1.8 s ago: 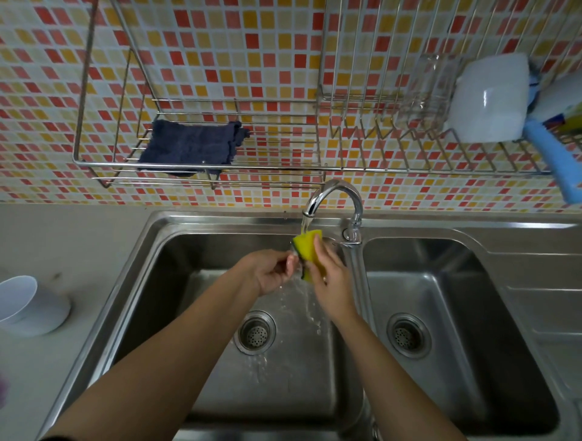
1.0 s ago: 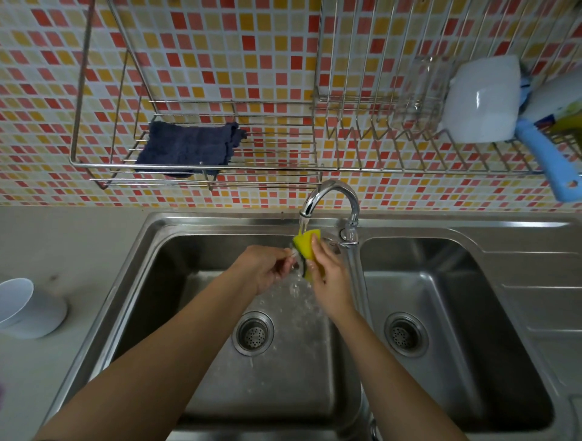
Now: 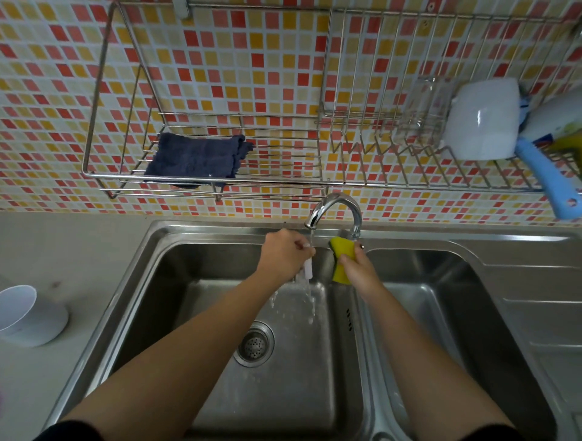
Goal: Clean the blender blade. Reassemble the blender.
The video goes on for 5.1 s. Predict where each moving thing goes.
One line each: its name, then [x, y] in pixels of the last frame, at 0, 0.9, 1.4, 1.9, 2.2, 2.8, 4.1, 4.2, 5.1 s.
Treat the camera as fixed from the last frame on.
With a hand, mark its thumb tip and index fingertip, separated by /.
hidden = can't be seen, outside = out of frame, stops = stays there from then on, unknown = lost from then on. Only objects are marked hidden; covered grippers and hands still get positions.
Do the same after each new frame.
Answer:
yellow sponge: [342, 257] [296, 246] [273, 152] [284, 156] stops
blender blade with white shaft: [307, 264] [249, 284] [224, 277] [217, 305] [192, 309] outside [18, 312] [22, 311] [4, 309]
white blender body: [30, 316] [30, 316] [30, 316] [30, 316] [30, 316] [30, 316] [19, 318] [22, 317] [20, 293]
clear blender cup: hidden outside outside outside outside outside outside outside [36, 306]
left hand: [311, 245]/[307, 248] [254, 273]/[249, 274] [231, 268]/[232, 269] [214, 303]/[222, 298] [187, 305]/[194, 299] outside outside outside [18, 333]/[20, 286]
right hand: [340, 255]/[355, 239] [294, 223]/[293, 231] [271, 147]/[286, 125] [231, 256]/[228, 250] [228, 334]/[241, 302] [33, 343]/[79, 300] outside/[43, 298] outside/[44, 299] [57, 303]/[21, 264]

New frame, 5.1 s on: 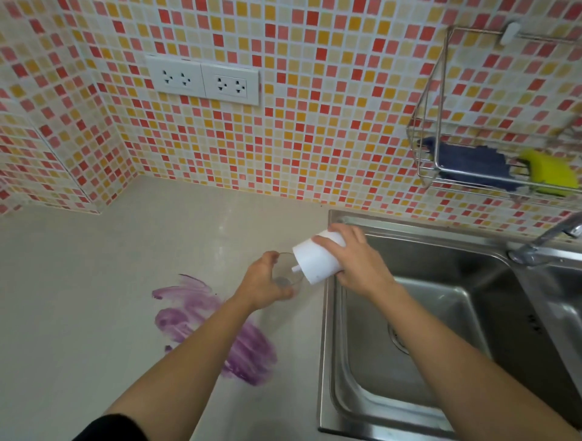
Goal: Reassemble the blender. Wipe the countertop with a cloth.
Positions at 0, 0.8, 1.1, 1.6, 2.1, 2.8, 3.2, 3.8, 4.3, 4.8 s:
white blender body: [317, 257] [290, 255] [289, 254] [286, 269] stops
clear blender cup: [286, 271] [279, 282] [282, 284] [281, 294] hidden hidden hidden hidden hidden hidden
dark blue cloth: [473, 165] [473, 165] [473, 165] [473, 165] [473, 165] [471, 164] [510, 128] [247, 255] [136, 346] [160, 277]
left hand: [295, 291]/[276, 252] [294, 291]/[277, 259] [298, 289]/[278, 257] [267, 294]/[268, 257] [351, 164]/[367, 134] [451, 157]/[433, 151] [505, 100]/[515, 89] [217, 237]/[229, 212] [124, 313]/[130, 291] [183, 276]/[183, 257]
right hand: [338, 270]/[315, 233] [287, 265]/[289, 222] [286, 271]/[300, 229] [287, 289]/[294, 249] [404, 173]/[409, 141] [483, 169]/[495, 152] [510, 139]/[516, 105] [258, 252]/[260, 234] [174, 328]/[166, 309] [290, 343]/[311, 320]

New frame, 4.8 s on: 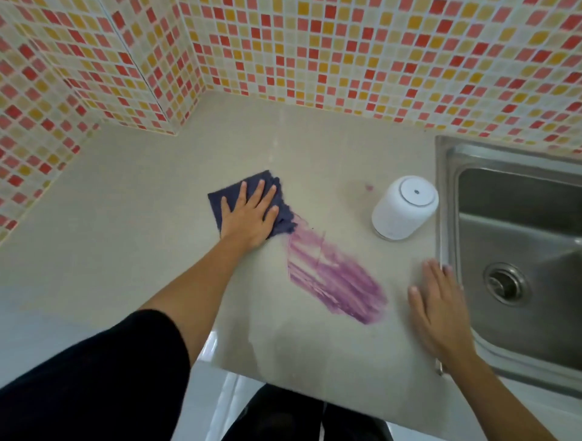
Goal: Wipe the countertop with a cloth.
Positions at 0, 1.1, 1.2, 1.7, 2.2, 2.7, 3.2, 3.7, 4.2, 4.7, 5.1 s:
white blender body: [405, 208] [405, 208] [405, 208] [405, 208] [406, 206] [477, 169] [490, 152] [468, 146] [387, 174] [382, 176] [382, 176]
dark blue cloth: [252, 206] [266, 238] [263, 269] [270, 258] [292, 205] [333, 156] [312, 150] [310, 167] [258, 232] [248, 295] [260, 274]
left hand: [277, 207]/[273, 186] [283, 240]/[276, 221] [272, 282]/[268, 259] [286, 269]/[283, 249] [300, 215]/[298, 199] [347, 156]/[346, 142] [334, 154]/[334, 140] [322, 169]/[325, 157] [264, 228]/[278, 214] [278, 309]/[267, 274] [282, 276]/[271, 257]
right hand: [409, 288]/[424, 264] [401, 292]/[425, 264] [403, 292]/[426, 264] [409, 286]/[430, 260] [374, 230]/[418, 197] [436, 192]/[490, 164] [447, 176]/[502, 147] [431, 172]/[481, 144] [360, 197]/[396, 172] [415, 242]/[441, 222] [426, 296]/[440, 268]

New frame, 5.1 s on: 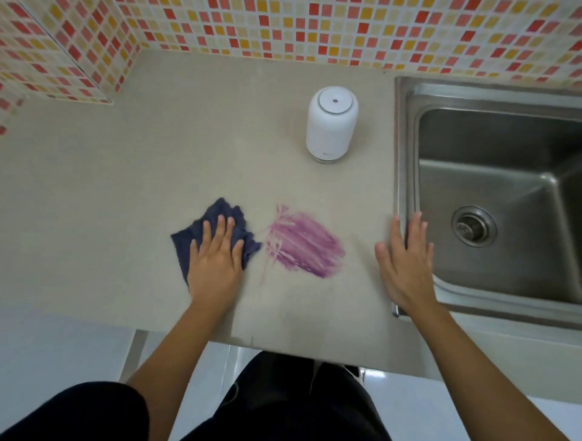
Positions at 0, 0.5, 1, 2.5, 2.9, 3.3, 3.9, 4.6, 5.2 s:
dark blue cloth: [215, 241] [314, 231] [324, 242] [155, 267] [282, 233] [293, 207] [359, 331] outside outside
left hand: [237, 240]/[227, 223] [343, 236]/[340, 215] [357, 253]/[358, 225] [176, 265]/[174, 240] [302, 260]/[312, 239] [320, 216]/[328, 199] [385, 351]/[396, 335] outside outside
right hand: [379, 242]/[397, 215] [393, 242]/[402, 213] [399, 239]/[402, 212] [395, 242]/[399, 214] [391, 245]/[400, 216] [393, 242]/[400, 213] [491, 257]/[497, 231] outside outside

